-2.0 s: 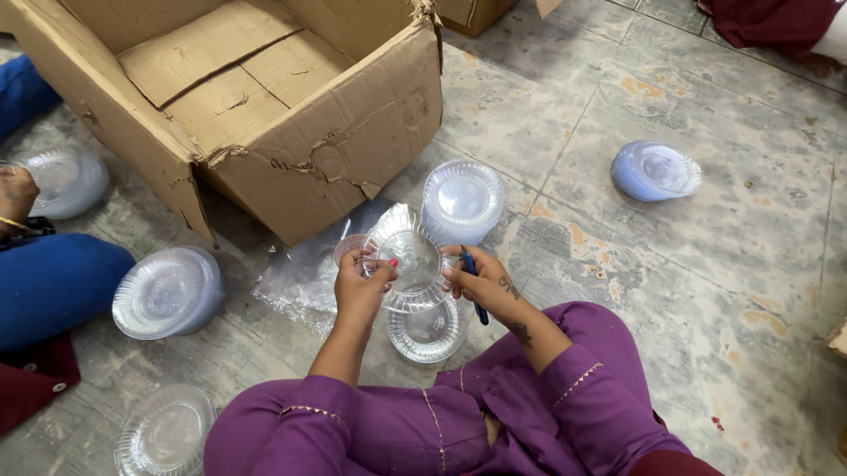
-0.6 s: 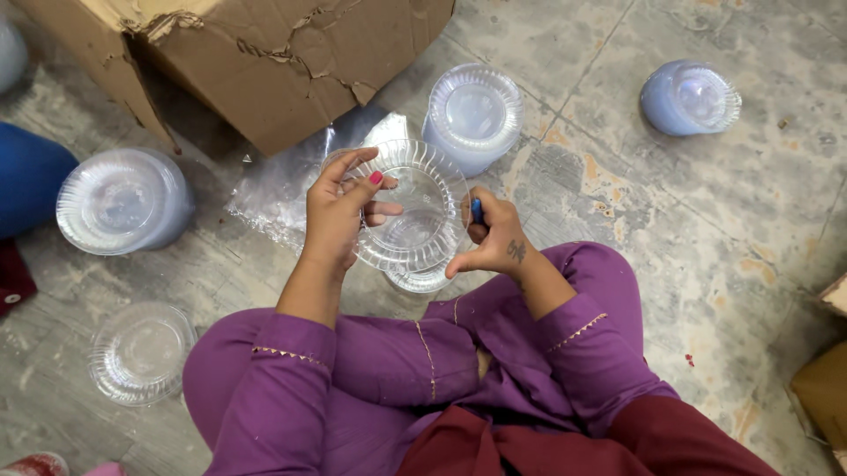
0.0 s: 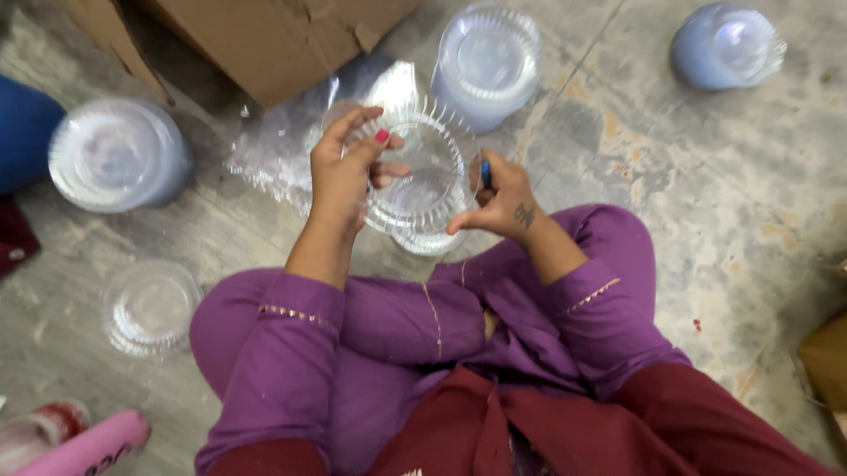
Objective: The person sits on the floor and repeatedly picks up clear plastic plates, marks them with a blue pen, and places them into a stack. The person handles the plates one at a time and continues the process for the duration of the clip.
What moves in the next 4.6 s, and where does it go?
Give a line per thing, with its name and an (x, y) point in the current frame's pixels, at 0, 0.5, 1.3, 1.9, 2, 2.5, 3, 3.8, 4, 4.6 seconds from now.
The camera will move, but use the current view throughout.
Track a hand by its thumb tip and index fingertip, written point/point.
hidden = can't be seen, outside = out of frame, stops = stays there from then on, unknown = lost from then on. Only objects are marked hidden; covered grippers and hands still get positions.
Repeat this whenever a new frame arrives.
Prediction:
blue pen: (486, 173) (490, 178) (506, 180) (515, 183) (511, 191) (498, 210) (500, 205) (502, 201) (499, 202) (501, 189)
clear plastic plate: (414, 167) (418, 161) (423, 174) (428, 214) (427, 234) (423, 236) (424, 227) (430, 212) (425, 194) (430, 196)
left hand: (380, 135)/(378, 111) (384, 133)/(382, 109) (396, 134)/(398, 106) (420, 170)/(433, 142) (428, 193)/(445, 165) (428, 191)/(443, 167) (423, 181)/(435, 158) (409, 173)/(422, 149) (400, 159)/(410, 133) (411, 158)/(416, 132)
right hand: (451, 231)/(480, 185) (454, 236)/(479, 186) (515, 146)/(499, 162) (508, 264)/(513, 198) (514, 273)/(512, 203) (509, 296)/(507, 226) (500, 282)/(508, 218) (492, 249)/(505, 212) (492, 242)/(504, 209) (491, 260)/(502, 198)

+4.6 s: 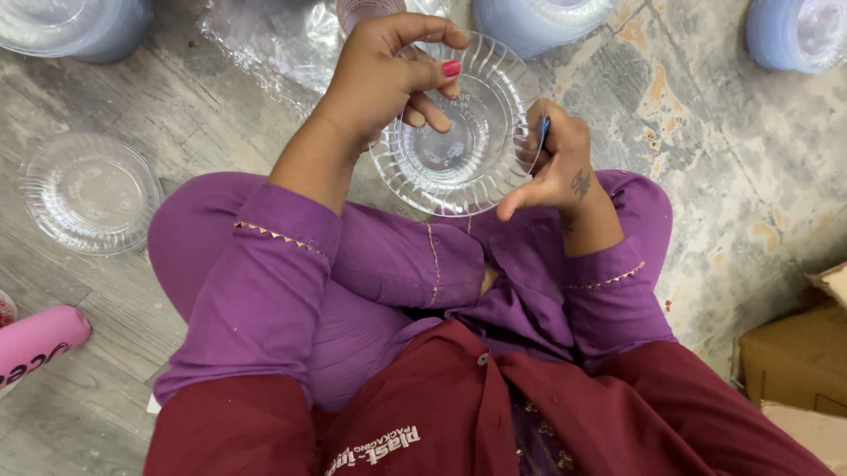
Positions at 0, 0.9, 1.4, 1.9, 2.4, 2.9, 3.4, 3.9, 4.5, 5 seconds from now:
blue pen: (541, 134) (542, 134) (531, 132) (525, 134) (532, 125) (529, 123) (521, 126) (535, 116) (524, 85) (503, 100)
clear plastic plate: (457, 124) (460, 117) (450, 96) (455, 83) (465, 77) (471, 76) (487, 58) (502, 20) outside outside
left hand: (446, 70)/(457, 35) (442, 64)/(451, 34) (428, 47)/(432, 21) (422, 40)/(424, 16) (417, 43)/(417, 12) (416, 46)/(411, 18) (428, 47)/(415, 36) (469, 56)/(447, 30) (429, 87)/(376, 106) (428, 91)/(400, 123)
right hand: (512, 214)/(536, 144) (519, 190)/(535, 149) (507, 188)/(523, 138) (497, 173)/(521, 139) (489, 169)/(524, 131) (481, 160)/(522, 127) (472, 148)/(511, 120) (526, 77)/(524, 93) (503, 75)/(517, 91) (490, 98)/(499, 105)

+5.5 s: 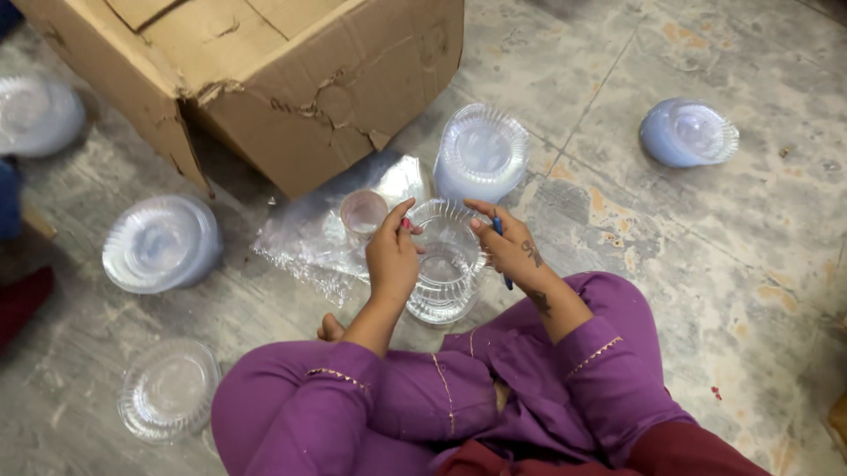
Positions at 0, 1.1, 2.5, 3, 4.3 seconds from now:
blue pen: (502, 246) (505, 235) (507, 243) (504, 252) (498, 268)
clear plastic plate: (443, 243) (448, 239) (450, 199) (450, 212) (464, 269)
left hand: (406, 224)/(410, 201) (410, 229)/(407, 201) (429, 229)/(434, 207) (447, 239)/(462, 210) (442, 240)/(439, 237)
right hand: (476, 223)/(468, 205) (482, 211)/(474, 198) (510, 197)/(496, 193) (490, 277)/(496, 242) (474, 228)/(474, 242)

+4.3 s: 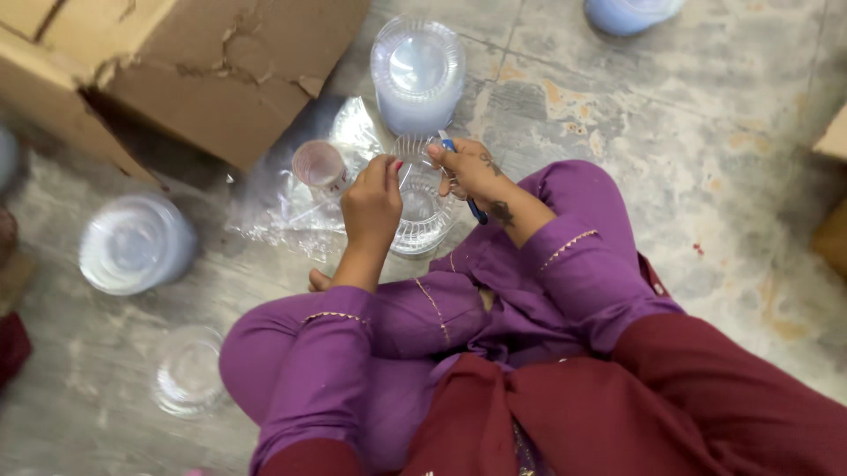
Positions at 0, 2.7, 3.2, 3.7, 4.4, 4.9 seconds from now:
blue pen: (462, 178) (431, 143) (434, 142) (487, 145) (483, 147) (479, 160)
clear plastic plate: (421, 182) (392, 148) (376, 165) (429, 144) (400, 125) (425, 150)
right hand: (428, 144)/(433, 160) (408, 148)/(407, 159) (415, 133)/(412, 138) (465, 106)/(460, 104) (482, 105)/(460, 121) (477, 191)/(469, 141)

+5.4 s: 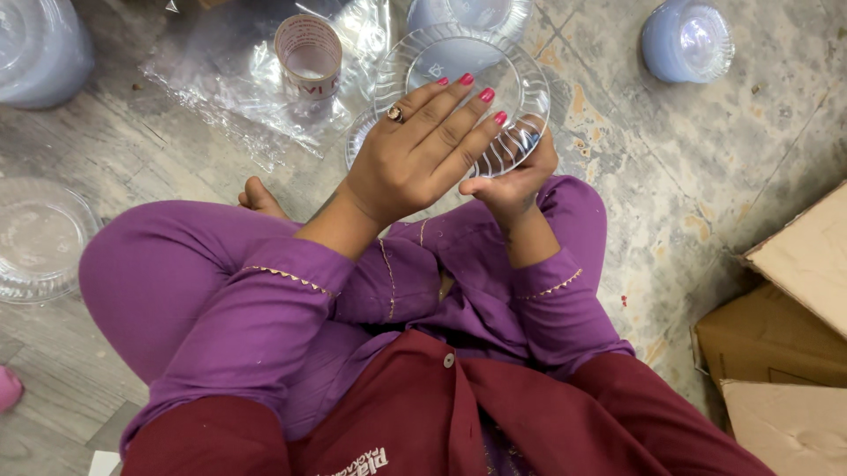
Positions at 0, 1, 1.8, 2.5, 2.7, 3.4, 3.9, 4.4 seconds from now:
blue pen: (516, 145) (495, 144) (513, 125) (509, 120) (497, 126) (461, 117) (461, 133) (478, 132)
clear plastic plate: (462, 100) (437, 86) (453, 109) outside stops
clear plastic plate: (381, 152) (381, 152) (381, 152) (381, 152) (381, 152) (383, 146) (396, 126) (390, 96)
left hand: (470, 143)/(492, 114) (466, 128)/(477, 88) (413, 109)/(425, 51) (370, 75)/(367, 69) (369, 91)/(339, 105) (368, 84)/(361, 113) (371, 84)/(341, 104) (361, 94)/(332, 56)
right hand: (468, 190)/(505, 122) (462, 163)/(481, 119) (492, 101)/(500, 94) (517, 61)/(509, 65) (473, 88)/(472, 95) (445, 118)/(444, 114) (439, 118)/(441, 106) (466, 99)/(457, 94)

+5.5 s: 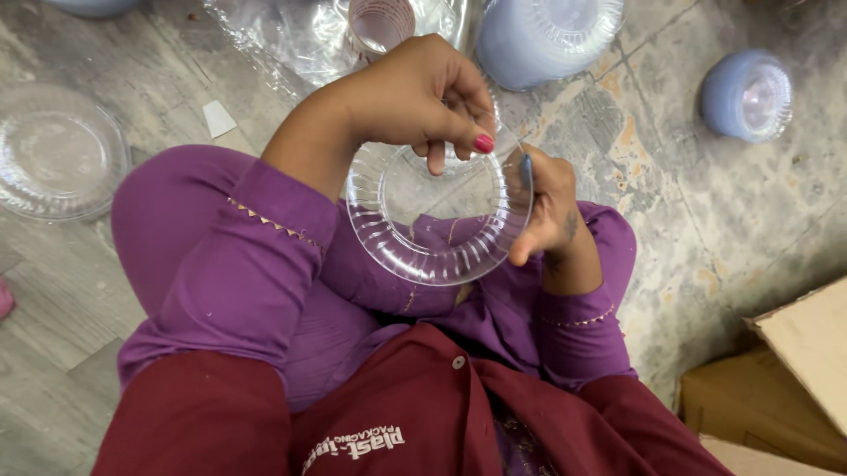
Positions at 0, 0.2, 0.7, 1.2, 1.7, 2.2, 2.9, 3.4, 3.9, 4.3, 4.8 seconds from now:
blue pen: (527, 172) (524, 172) (545, 157) (544, 151) (539, 159) (546, 151) (549, 143) (572, 140) (553, 163) (551, 165) (545, 166)
clear plastic plate: (439, 196) (434, 190) (442, 174) (449, 177) (444, 167) (451, 159) (457, 141) (461, 115) (463, 151) (463, 146) (464, 110)
left hand: (489, 145)/(484, 137) (482, 139)/(478, 132) (481, 112)/(479, 105) (493, 119)/(487, 113) (487, 100)/(481, 93) (493, 95)/(484, 88) (486, 76)/(478, 76) (470, 41)/(465, 37) (499, 88)/(491, 87) (490, 85)/(483, 81) (475, 33)/(466, 40)
right hand: (521, 262)/(502, 169) (517, 250)/(501, 162) (544, 205)/(526, 173) (533, 241)/(524, 154) (523, 224)/(523, 166) (530, 225)/(525, 149) (525, 203)/(526, 133) (597, 137)/(547, 144) (550, 180)/(532, 155) (521, 243)/(525, 162) (499, 240)/(531, 182)

